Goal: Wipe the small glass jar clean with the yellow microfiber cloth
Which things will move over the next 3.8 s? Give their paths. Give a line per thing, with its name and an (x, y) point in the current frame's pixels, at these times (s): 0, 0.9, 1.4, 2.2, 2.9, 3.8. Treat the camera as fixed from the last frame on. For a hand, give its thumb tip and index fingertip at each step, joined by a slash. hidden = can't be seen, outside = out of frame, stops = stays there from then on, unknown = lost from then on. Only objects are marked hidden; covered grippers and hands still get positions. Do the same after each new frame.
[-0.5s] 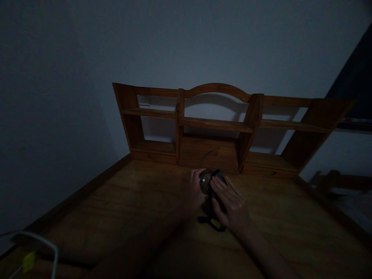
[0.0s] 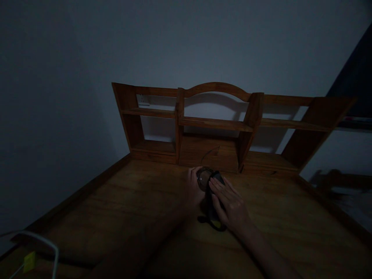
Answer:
left hand: (206, 181)/(202, 169) (204, 182)/(206, 172) stops
right hand: (216, 198)/(209, 182) (210, 204)/(203, 186) (211, 204)/(203, 186) (218, 196)/(211, 181) (211, 203)/(205, 186) (216, 196)/(210, 181)

